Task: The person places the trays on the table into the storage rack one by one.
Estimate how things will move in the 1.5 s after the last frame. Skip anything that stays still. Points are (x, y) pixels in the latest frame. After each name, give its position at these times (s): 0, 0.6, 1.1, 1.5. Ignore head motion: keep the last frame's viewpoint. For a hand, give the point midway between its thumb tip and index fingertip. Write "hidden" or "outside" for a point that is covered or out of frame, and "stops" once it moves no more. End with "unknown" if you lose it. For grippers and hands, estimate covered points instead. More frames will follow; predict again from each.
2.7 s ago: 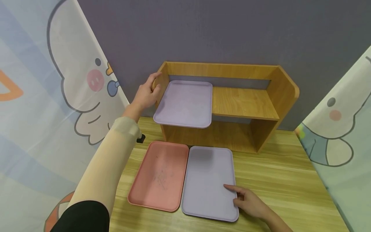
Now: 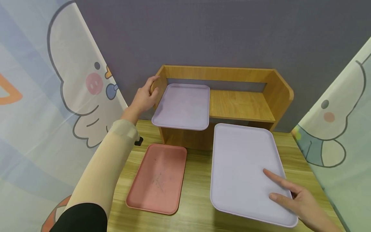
lavender plastic tray: (248, 171) (250, 158) (248, 139) (247, 125)
right hand: (272, 186) (276, 172) (271, 151) (267, 134)

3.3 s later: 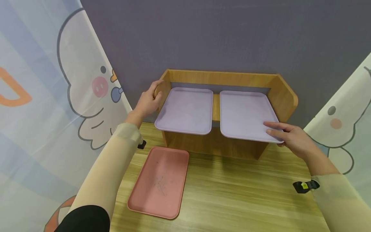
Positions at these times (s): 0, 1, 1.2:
right hand: (269, 128) (253, 173) (222, 181)

